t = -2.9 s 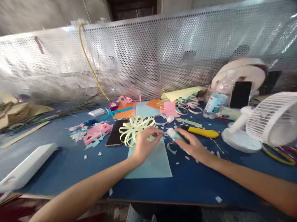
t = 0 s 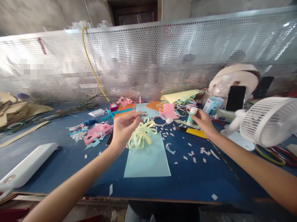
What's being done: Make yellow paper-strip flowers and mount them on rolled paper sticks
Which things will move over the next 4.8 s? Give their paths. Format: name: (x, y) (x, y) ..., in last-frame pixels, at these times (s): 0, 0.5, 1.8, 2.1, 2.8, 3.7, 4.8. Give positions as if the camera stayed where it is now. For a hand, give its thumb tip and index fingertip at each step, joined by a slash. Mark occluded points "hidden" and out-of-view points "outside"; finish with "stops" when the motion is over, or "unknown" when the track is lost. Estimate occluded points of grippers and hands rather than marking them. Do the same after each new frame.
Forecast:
small blue paper flower center: (145, 114) hidden (135, 130) (137, 130) (138, 130) (138, 131) (137, 135)
left hand: (142, 118)/(145, 114) (126, 129)/(132, 128) (129, 132)/(133, 131) (134, 137)/(135, 130) (134, 143)/(137, 131) (134, 142)/(139, 132) (133, 131)/(134, 126)
right hand: (190, 115)/(191, 111) (163, 122)/(157, 122) (139, 131)/(141, 133) (138, 131)/(142, 133) (139, 131)/(142, 131) (139, 131)/(141, 134) (138, 139)/(142, 140)

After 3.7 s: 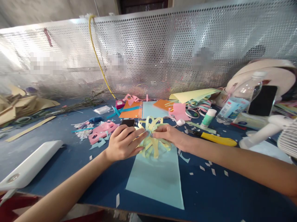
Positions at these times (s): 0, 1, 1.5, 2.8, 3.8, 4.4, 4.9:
yellow paper-strip flower: (152, 136) (149, 140) (149, 141) (172, 135) (176, 131) stops
small blue paper flower center: (149, 134) (148, 138) (148, 140) hidden (179, 127) (181, 123) (181, 123)
left hand: (145, 147)/(150, 136) (144, 134)/(143, 128) (145, 137)/(144, 127) (171, 134)/(169, 117) (155, 128)/(152, 126) (156, 127)/(155, 123) (157, 128)/(150, 123)
right hand: (150, 135)/(152, 138) (149, 143)/(153, 144) (148, 144)/(147, 143) (187, 139)/(182, 139) (193, 131)/(188, 130) (195, 128)/(190, 128) (194, 128)/(190, 128)

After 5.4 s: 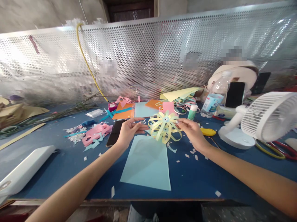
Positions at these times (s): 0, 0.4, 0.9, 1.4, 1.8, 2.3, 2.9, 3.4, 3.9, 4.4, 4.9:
left hand: (144, 121)/(144, 120) (148, 127)/(146, 118) (147, 128)/(142, 121) (144, 125)/(144, 118) (146, 127)/(144, 119) (145, 126)/(146, 119) (147, 127)/(146, 125) (145, 124)/(145, 126) (143, 121)/(144, 125) (142, 121)/(142, 124) (140, 119)/(141, 127)

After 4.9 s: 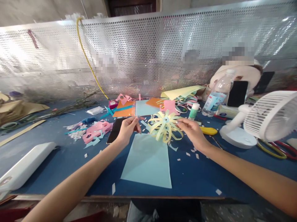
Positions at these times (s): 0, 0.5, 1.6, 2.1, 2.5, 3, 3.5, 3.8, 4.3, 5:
yellow paper-strip flower: (165, 126) (165, 126) (168, 127) (167, 114) (164, 122) (166, 122) (164, 123) stops
small blue paper flower center: (167, 119) (167, 120) (171, 127) (171, 109) hidden hidden hidden hidden hidden hidden
left hand: (141, 117)/(142, 124) (143, 119)/(140, 125) (172, 126)/(168, 113) (168, 105)/(165, 97) (161, 108)/(164, 101) (155, 106)/(160, 102) (127, 98)/(128, 101) (133, 103)/(134, 105) (134, 107)/(133, 106) (137, 113)/(142, 109)
right hand: (177, 123)/(174, 123) (177, 123)/(174, 123) (174, 127)/(169, 127) (182, 118)/(177, 122) (179, 118)/(175, 120) (182, 117)/(180, 121) (180, 119)/(178, 124) stops

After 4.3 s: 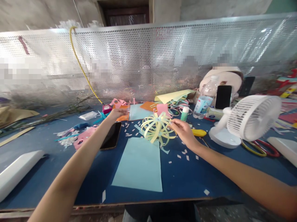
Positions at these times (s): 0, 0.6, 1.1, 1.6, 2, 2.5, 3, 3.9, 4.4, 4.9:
yellow paper-strip flower: (156, 128) (156, 128) (154, 129) (145, 108) (160, 89) (147, 113) stops
left hand: (128, 112)/(127, 111) (131, 117)/(136, 114) (133, 115)/(134, 113) unknown
right hand: (170, 123)/(169, 127) (170, 123)/(168, 127) (167, 123)/(166, 125) (155, 84)/(149, 85) (165, 73)/(161, 75) (141, 108)/(141, 108) (130, 120)/(131, 118) stops

